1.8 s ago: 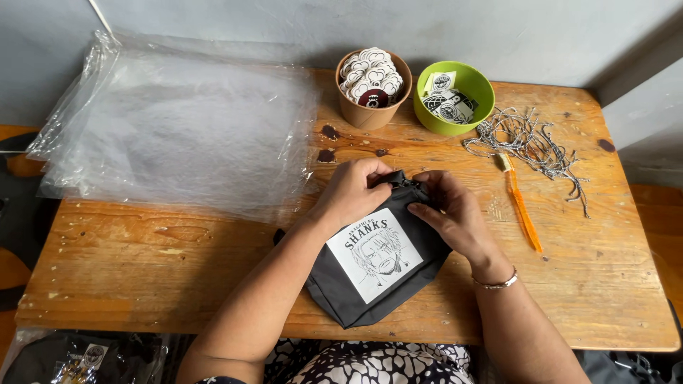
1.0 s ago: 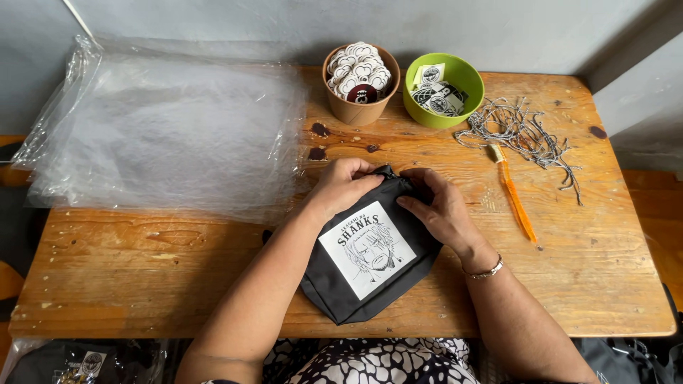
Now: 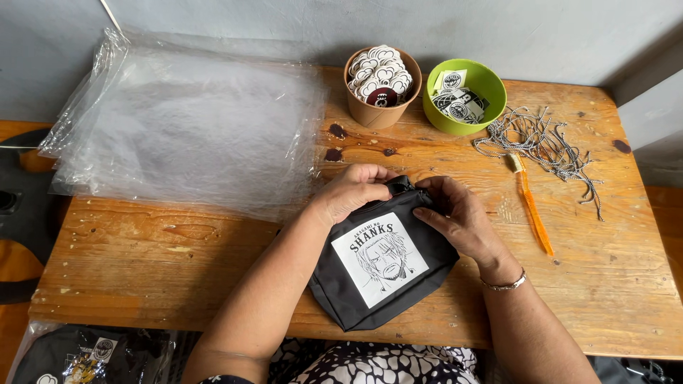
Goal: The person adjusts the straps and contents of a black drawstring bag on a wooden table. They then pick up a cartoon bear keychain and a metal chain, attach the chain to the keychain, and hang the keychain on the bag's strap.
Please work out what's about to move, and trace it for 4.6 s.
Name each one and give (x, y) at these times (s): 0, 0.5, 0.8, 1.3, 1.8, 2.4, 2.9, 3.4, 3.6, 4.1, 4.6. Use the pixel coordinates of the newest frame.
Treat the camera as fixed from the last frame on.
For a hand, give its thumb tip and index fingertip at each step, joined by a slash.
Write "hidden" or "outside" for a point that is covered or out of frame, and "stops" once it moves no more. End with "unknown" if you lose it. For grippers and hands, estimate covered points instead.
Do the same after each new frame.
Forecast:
black pouch bag with Shanks print: (378, 257) (374, 262) (373, 262) (374, 262) (380, 269) (384, 273) (384, 275) stops
left hand: (392, 199)/(401, 184) (395, 195)/(387, 197) (392, 204)/(387, 199) (392, 199)/(393, 186) (399, 203)/(400, 183) (401, 205)/(403, 188) (407, 206)/(409, 193) (402, 208)/(402, 184) (401, 210)/(394, 180) (404, 212)/(390, 180) (401, 210)/(385, 173)
right hand: (410, 213)/(415, 184) (410, 217)/(415, 188) (410, 219)/(415, 189) (413, 219)/(417, 191) (402, 210)/(406, 208) (405, 213)/(412, 210) (409, 214)/(412, 210) (408, 212)/(413, 213) stops

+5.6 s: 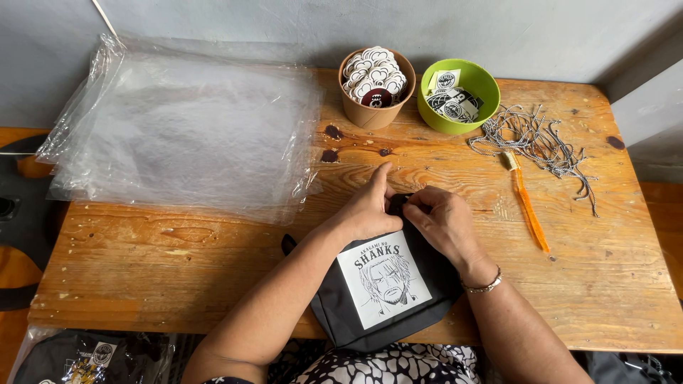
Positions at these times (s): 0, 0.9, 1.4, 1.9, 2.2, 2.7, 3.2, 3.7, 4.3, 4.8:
black pouch bag with Shanks print: (382, 276) (385, 266) (381, 240) (384, 238) (390, 238) stops
maroon skull-and-crossbones tag: hidden hidden hidden hidden hidden hidden hidden (393, 92) (381, 81) (369, 79)
maroon skull-and-crossbones tag: hidden hidden hidden hidden hidden hidden hidden (381, 65) (382, 88) (372, 96)
left hand: (395, 224)/(386, 163) (394, 218)/(385, 199) (372, 203)/(383, 192) (375, 178)/(379, 174) (360, 105)/(356, 100) (372, 93)/(363, 80) (366, 83)/(362, 78) (372, 90)/(353, 71) (365, 71)/(374, 75) (365, 70)/(366, 69)
right hand: (406, 206)/(406, 211) (409, 194)/(412, 198) (399, 198)/(401, 193) (409, 201)/(410, 197) (400, 203)/(399, 200) (396, 179)/(394, 181) (406, 165)/(408, 165) (437, 143)/(429, 143) (418, 155)/(415, 156) (422, 155)/(417, 158)

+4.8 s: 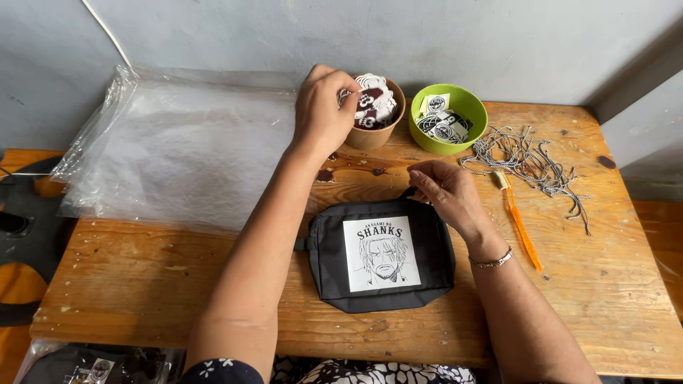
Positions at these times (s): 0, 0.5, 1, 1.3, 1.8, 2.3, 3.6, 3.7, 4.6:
maroon skull-and-crossbones tag: (361, 102) (400, 176) (383, 225) (385, 223) (386, 224) (383, 218) (377, 222) (378, 221) (384, 204)
thin gray chain-like cord: hidden hidden hidden hidden (475, 157) (435, 214) (415, 234) (418, 227) (408, 211)
left hand: (357, 94)/(357, 93) (396, 193)/(387, 168) (390, 205)/(393, 200) (392, 204)/(393, 197) (393, 206)/(394, 199) (389, 197)/(387, 195) (390, 205)/(387, 200) (391, 203)/(388, 199) (386, 185)/(389, 184)
right hand: (413, 174)/(409, 176) (409, 177)/(410, 177) (392, 219)/(394, 204) (475, 170)/(476, 165) (466, 178)/(475, 178) (451, 177)/(449, 185) (419, 238)/(418, 234) (430, 230)/(418, 218) (404, 211)/(407, 210)

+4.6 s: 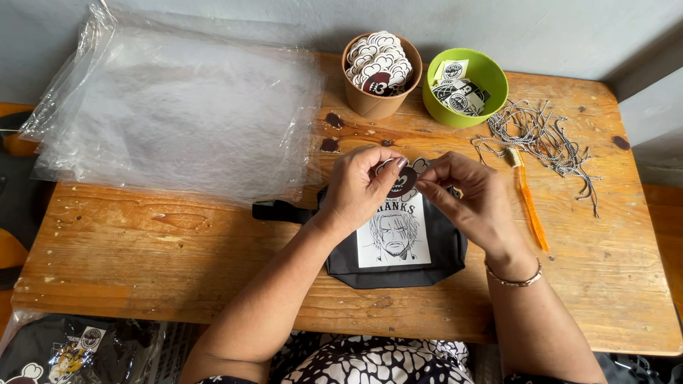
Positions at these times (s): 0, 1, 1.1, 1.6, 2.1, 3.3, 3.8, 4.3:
maroon skull-and-crossbones tag: (398, 179) (407, 185) (409, 183) (410, 181) (414, 176) stops
thin gray chain-like cord: (423, 188) (416, 189) (416, 191) (416, 190) (418, 189) (413, 172) stops
left hand: (401, 159)/(405, 157) (407, 167)/(413, 159) (408, 168)/(414, 159) (406, 173)/(418, 162) (403, 169)/(414, 159) (405, 170)/(413, 158) (407, 171)/(416, 161) (412, 174)/(419, 164)
right hand: (418, 187)/(422, 187) (420, 171)/(420, 167) (421, 170)/(421, 167) (421, 175)/(428, 170) (423, 172)/(427, 169) (418, 170)/(421, 172) (419, 171)/(425, 176) (415, 169)/(419, 176)

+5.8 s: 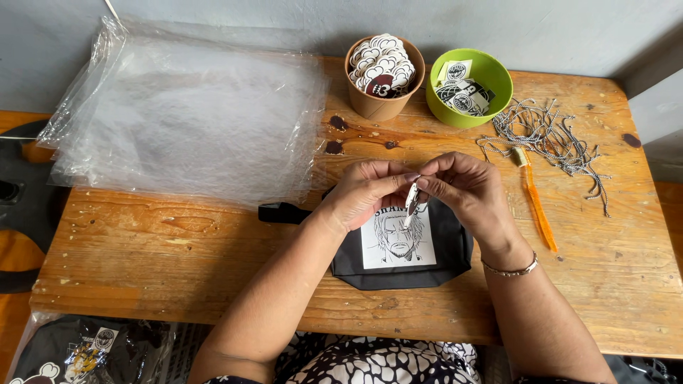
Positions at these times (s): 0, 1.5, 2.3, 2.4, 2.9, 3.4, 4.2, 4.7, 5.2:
black pouch bag with Shanks print: (399, 233) (399, 233) (399, 233) (399, 233) (399, 233) (384, 240) stops
maroon skull-and-crossbones tag: (412, 203) (412, 222) (409, 211) (409, 210) (435, 241) (433, 254) stops
thin gray chain-like cord: (417, 177) (410, 186) (412, 181) (411, 179) (454, 222) (413, 218) (403, 216) stops
left hand: (417, 179)/(419, 177) (404, 180)/(400, 178) (407, 169)/(403, 172) (407, 169)/(404, 171) (426, 198)/(409, 174) (396, 199)/(394, 186) (412, 181)/(412, 186) (420, 177)/(406, 181) (412, 178)/(410, 178)
right hand: (416, 182)/(420, 173) (414, 192)/(415, 185) (411, 184)/(408, 182) (408, 180)/(407, 176) (459, 226)/(472, 248) (413, 216)/(414, 218) (404, 215)/(405, 218) stops

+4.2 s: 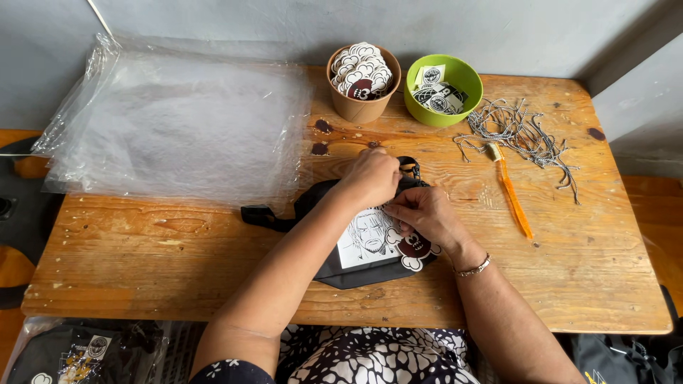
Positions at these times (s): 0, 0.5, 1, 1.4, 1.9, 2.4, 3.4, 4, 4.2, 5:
black pouch bag with Shanks print: (369, 233) (371, 235) (369, 235) (367, 236) (368, 237) (368, 239) (375, 238) (377, 241) stops
maroon skull-and-crossbones tag: (414, 244) (415, 245) (415, 246) (412, 239) (412, 238) (412, 236) (410, 222) stops
thin gray chain-like cord: (387, 211) (390, 214) (389, 213) (395, 206) (397, 204) (399, 200) (404, 179) stops
left hand: (394, 177)/(395, 183) (400, 173)/(389, 179) (393, 174)/(392, 176) (394, 170)/(384, 176) (394, 175)/(396, 180) (395, 177)/(391, 181) (401, 174)/(402, 174) (409, 182)/(411, 179) stops
right hand: (388, 211)/(390, 213) (388, 212)/(391, 213) (393, 211)/(393, 212) (399, 203)/(395, 205) (397, 197)/(396, 198) (400, 194)/(399, 197) (410, 179)/(406, 178) (417, 178)/(414, 179) (416, 185)/(413, 185) (416, 180)/(413, 178)

